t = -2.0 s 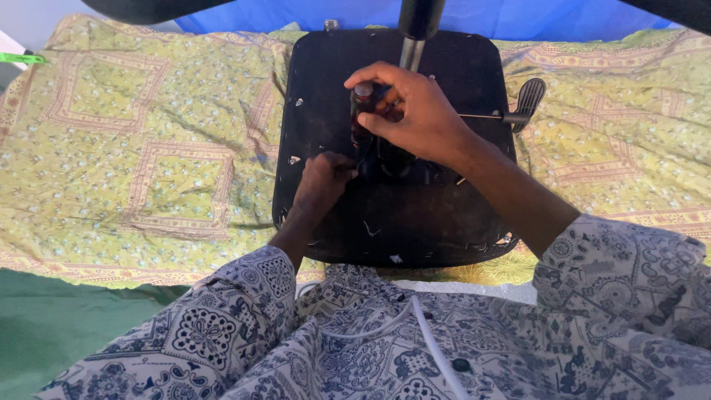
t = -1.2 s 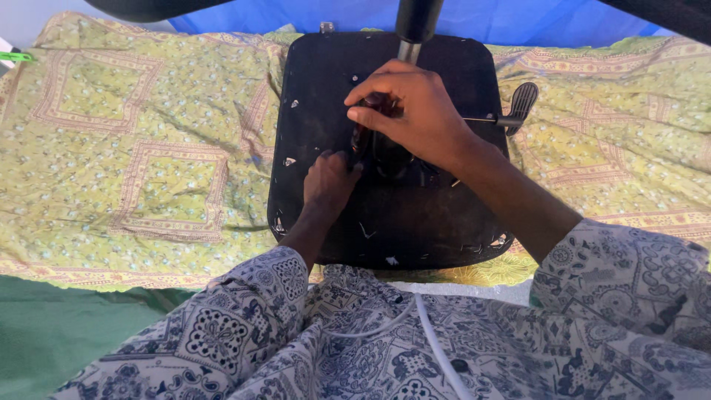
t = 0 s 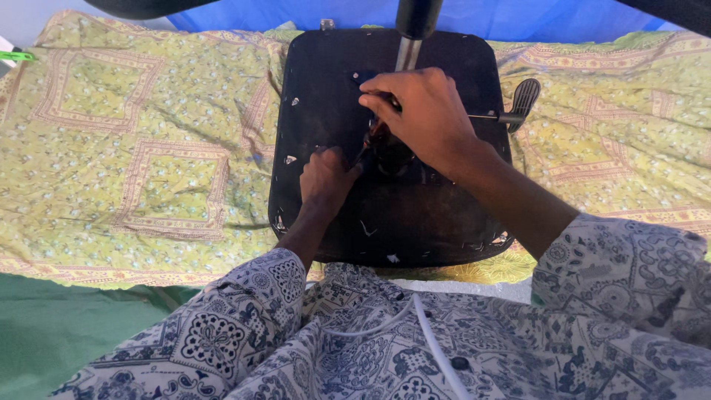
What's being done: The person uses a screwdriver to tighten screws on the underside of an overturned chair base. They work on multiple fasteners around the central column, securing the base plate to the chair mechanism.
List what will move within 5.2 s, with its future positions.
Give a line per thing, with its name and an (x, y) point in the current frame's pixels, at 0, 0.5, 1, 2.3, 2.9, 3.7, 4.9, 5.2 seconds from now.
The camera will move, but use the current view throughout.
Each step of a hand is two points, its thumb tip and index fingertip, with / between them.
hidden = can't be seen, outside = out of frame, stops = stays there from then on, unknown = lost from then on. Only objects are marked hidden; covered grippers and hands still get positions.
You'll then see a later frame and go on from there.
red and black screwdriver: (375, 127) (365, 124) (361, 126) (360, 130) (356, 130) (358, 125) (361, 120) (364, 127)
right hand: (362, 102)/(366, 88) (359, 117)/(360, 86) (356, 121)/(356, 99) (360, 128)/(355, 104) (355, 128)/(355, 103) (362, 124)/(349, 107) (365, 122)/(356, 94) (355, 117)/(351, 92)

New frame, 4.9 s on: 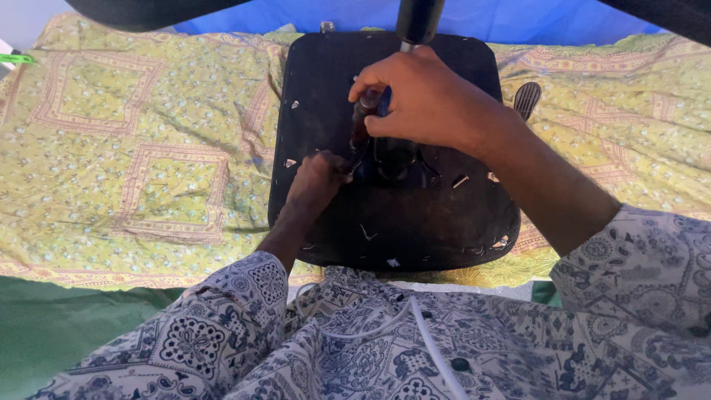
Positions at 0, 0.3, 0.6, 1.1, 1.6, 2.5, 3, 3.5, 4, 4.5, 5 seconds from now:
red and black screwdriver: (361, 127) (364, 134) (361, 131) (362, 133) (364, 132) (364, 138) (437, 117) (479, 224) (497, 232) (499, 208) (507, 213)
metal screw: hidden hidden hidden hidden hidden (347, 177) (338, 180) (402, 202) (437, 192) (453, 172) (455, 172)
left hand: (351, 178)/(346, 164) (358, 177)/(346, 173) (353, 180)/(349, 162) (355, 177)/(345, 171) (352, 178)/(347, 170) (346, 177)/(343, 169) (333, 162)/(327, 187) (403, 199)/(410, 198) (435, 185)/(432, 190) (415, 205)/(414, 202) (415, 203)/(414, 201)
right hand: (365, 129)/(355, 101) (355, 124)/(350, 98) (368, 130)/(366, 101) (363, 131)/(368, 104) (358, 121)/(354, 95) (372, 135)/(366, 113) (476, 64)/(477, 64) (473, 188)/(489, 174) (446, 197)/(449, 197) (459, 175)/(464, 170) (463, 190)/(465, 173)

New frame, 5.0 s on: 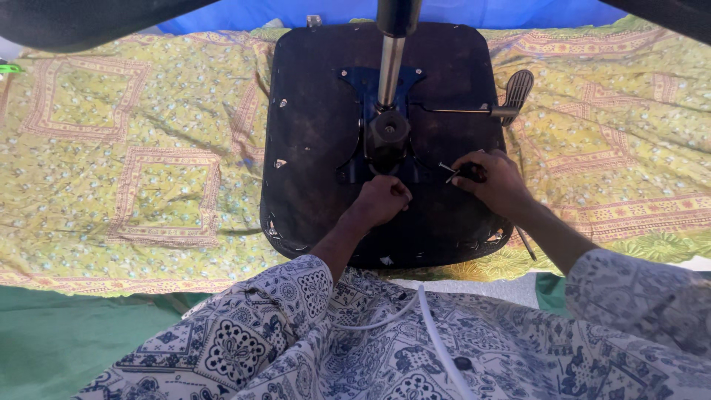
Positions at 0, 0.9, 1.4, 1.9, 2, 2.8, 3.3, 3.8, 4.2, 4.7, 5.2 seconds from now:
red and black screwdriver: (500, 207) (466, 185) (385, 176) (317, 156) (306, 160) (257, 198) (235, 199) (239, 203) stops
left hand: (407, 199)/(406, 197) (396, 194)/(399, 196) (312, 192)/(315, 195) (267, 212)/(261, 197) (263, 215)/(258, 199) (258, 229)/(253, 213) (255, 233)/(257, 214) (257, 224)/(248, 232) (257, 229)/(252, 226) (249, 223)/(244, 221) (263, 221)/(251, 205)
right hand: (454, 185)/(457, 167) (447, 160)/(451, 157) (376, 164)/(378, 150) (319, 149)/(318, 135) (307, 153)/(307, 139) (257, 195)/(252, 172) (233, 202)/(217, 169) (203, 212)/(223, 185) (221, 222)/(220, 190) (230, 217)/(203, 211) (222, 214)/(223, 180)

